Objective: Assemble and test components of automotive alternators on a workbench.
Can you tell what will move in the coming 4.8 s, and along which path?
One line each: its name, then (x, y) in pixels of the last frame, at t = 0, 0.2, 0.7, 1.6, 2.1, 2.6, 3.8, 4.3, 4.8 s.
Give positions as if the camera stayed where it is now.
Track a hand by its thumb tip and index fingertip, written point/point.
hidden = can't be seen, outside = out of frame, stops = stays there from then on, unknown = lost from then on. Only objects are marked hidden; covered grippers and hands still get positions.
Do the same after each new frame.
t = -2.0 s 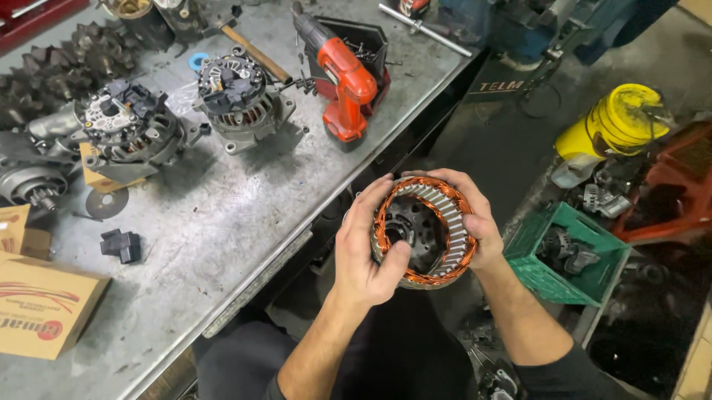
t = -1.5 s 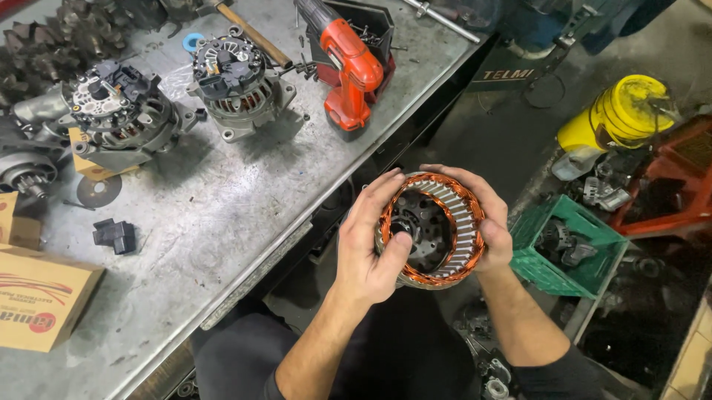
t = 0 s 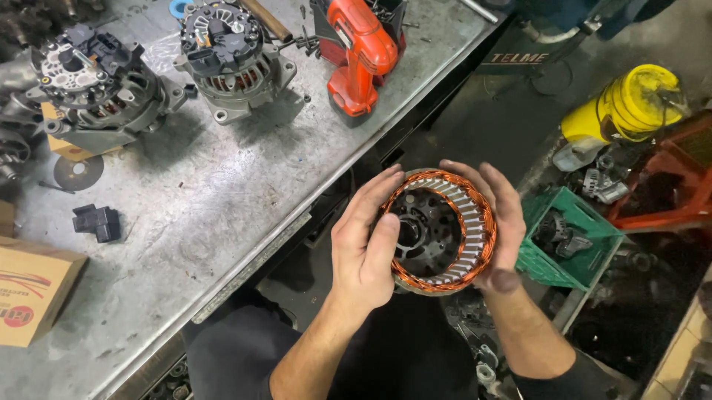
alternator housing with copper stator: (437, 231) (438, 233) (437, 233) (438, 236) (437, 238) (436, 235) (425, 233) (419, 235) (402, 252)
left hand: (391, 217)/(398, 178) (391, 223)/(398, 185) (389, 223)/(398, 186) (395, 226)/(403, 190) (398, 232)/(404, 199) (387, 223)/(400, 188) (393, 254)/(369, 186) (425, 311)/(373, 193) (406, 316)/(348, 230)
right hand: (511, 281)/(478, 169) (466, 302)/(464, 200) (480, 293)/(464, 209) (482, 292)/(466, 216) (488, 295)/(465, 222) (488, 291)/(464, 210) (465, 264)/(470, 229) (461, 261)/(464, 228) (443, 286)/(453, 253)

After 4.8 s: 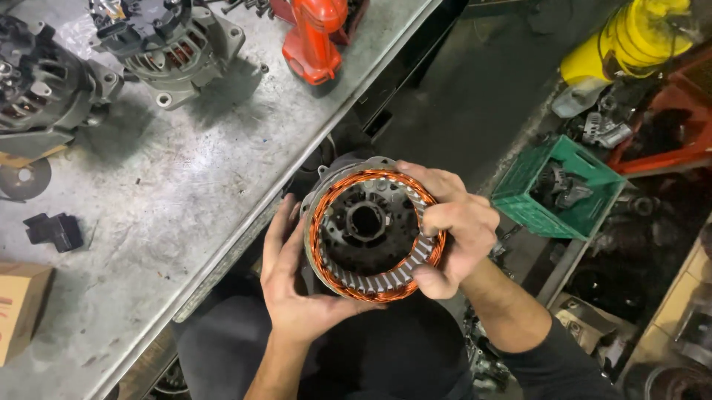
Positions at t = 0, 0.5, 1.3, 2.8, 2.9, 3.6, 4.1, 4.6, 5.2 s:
alternator housing with copper stator: (373, 229) (379, 232) (387, 228) (387, 220) (387, 220) (366, 239) (369, 214) (343, 261) (334, 301)
left hand: (385, 295)/(311, 210) (391, 308)/(310, 215) (398, 297)/(323, 212) (409, 289)/(319, 212) (410, 288)/(319, 213) (379, 292)/(311, 227) (385, 269)/(314, 196) (349, 341)/(279, 218) (339, 375)/(291, 246)
right hand: (417, 263)/(429, 225) (433, 269)/(435, 221) (445, 275)/(441, 222) (444, 232)/(440, 210) (443, 236)/(439, 212) (419, 263)/(414, 237) (422, 217)/(407, 174) (418, 299)/(375, 167) (378, 342)/(358, 211)

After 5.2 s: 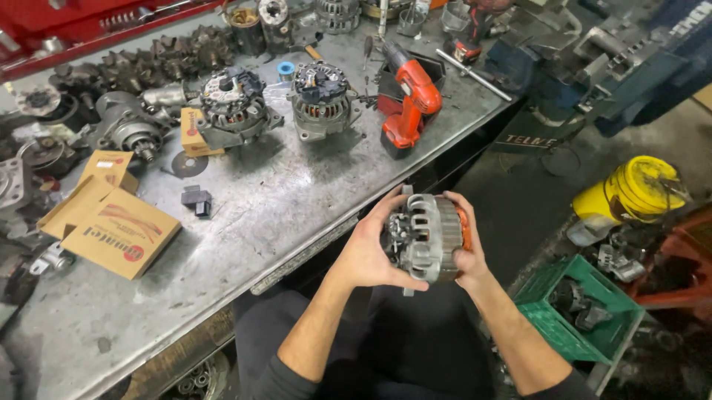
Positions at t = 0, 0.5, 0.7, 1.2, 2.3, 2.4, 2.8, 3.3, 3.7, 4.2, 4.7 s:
alternator housing with copper stator: (428, 238) (428, 235) (415, 234) (287, 224) (286, 219) (285, 221) (288, 217) (287, 219) (313, 224) stops
left hand: (423, 288)/(409, 197) (431, 290)/(409, 197) (359, 237)/(344, 181) (230, 221)/(255, 209) (251, 221)/(264, 212) (253, 223)/(265, 215) (258, 219)/(269, 212) (253, 220)/(263, 208) (263, 218)/(284, 199) (270, 220)/(263, 204) (269, 209)/(273, 198)
right hand: (460, 256)/(447, 195) (446, 216)/(439, 197) (442, 198)/(422, 189) (310, 238)/(281, 167) (300, 251)/(283, 180) (301, 253)/(283, 182) (304, 251)/(287, 177) (293, 243)/(274, 173) (310, 178)/(293, 193) (324, 179)/(301, 181) (321, 178)/(308, 182)

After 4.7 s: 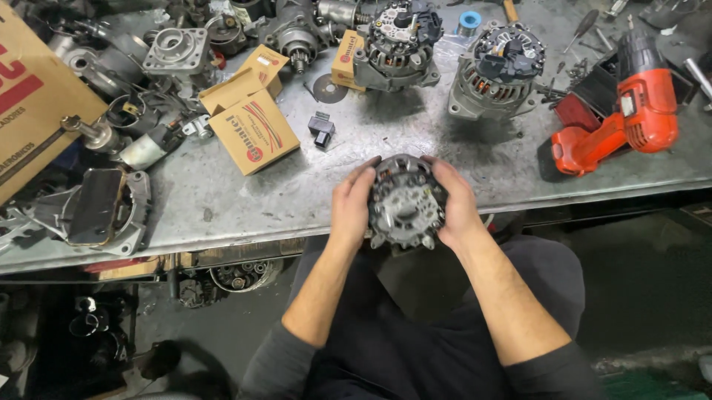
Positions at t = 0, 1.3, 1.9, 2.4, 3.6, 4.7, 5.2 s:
alternator housing with copper stator: (405, 203) (403, 185) (400, 187) (401, 184) stops
left hand: (370, 169)/(379, 159) (371, 171)/(379, 161) (377, 167)/(379, 151) (385, 165)/(388, 153) stops
right hand: (439, 163)/(422, 159) (415, 156)/(427, 149) (425, 156)/(431, 145) (432, 159)/(427, 141) (435, 159)/(425, 150) (433, 161)/(431, 145) (435, 182)/(433, 166)

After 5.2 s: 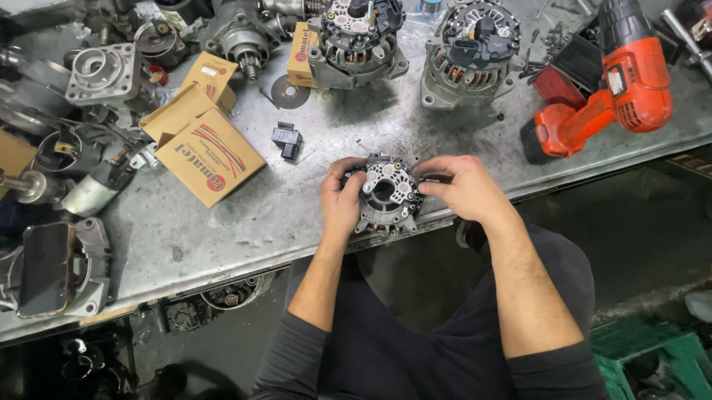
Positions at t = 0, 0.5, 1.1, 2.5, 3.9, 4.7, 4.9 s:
alternator housing with copper stator: (387, 194) (384, 194) (384, 195) (429, 267) (541, 349) (549, 344) (547, 346)
left hand: (361, 175)/(362, 163) (358, 174)/(360, 162) (356, 174)/(355, 160) (387, 282)/(378, 223) (494, 309)/(501, 324) (503, 314)/(507, 329) (500, 300)/(505, 321)
right hand: (420, 190)/(415, 172) (415, 206)/(409, 180) (413, 199)/(407, 171) (517, 248)/(466, 198) (508, 392)/(600, 302) (511, 393)/(597, 304) (507, 388)/(603, 308)

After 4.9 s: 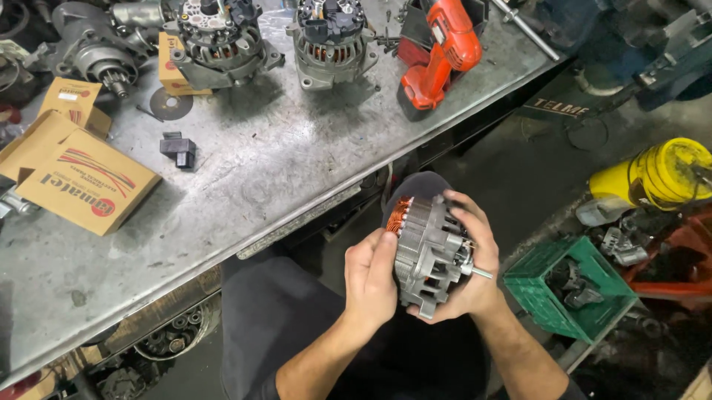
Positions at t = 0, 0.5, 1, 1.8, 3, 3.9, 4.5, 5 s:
alternator housing with copper stator: (431, 257) (446, 255) (460, 258) (466, 271) (458, 270) (433, 241) (438, 206) (430, 173)
left hand: (388, 233)/(401, 252) (372, 227)/(394, 224) (413, 231)/(430, 207) (459, 313)/(436, 278) (434, 309)/(422, 257) (370, 238)/(404, 196) (382, 168)/(401, 164) (391, 157)/(379, 134)
right hand: (410, 303)/(453, 209) (521, 261)/(477, 219) (512, 285)/(489, 212) (518, 299)/(493, 229) (514, 308)/(498, 231) (487, 259)/(469, 198) (494, 166)/(443, 168) (494, 167)/(444, 161)

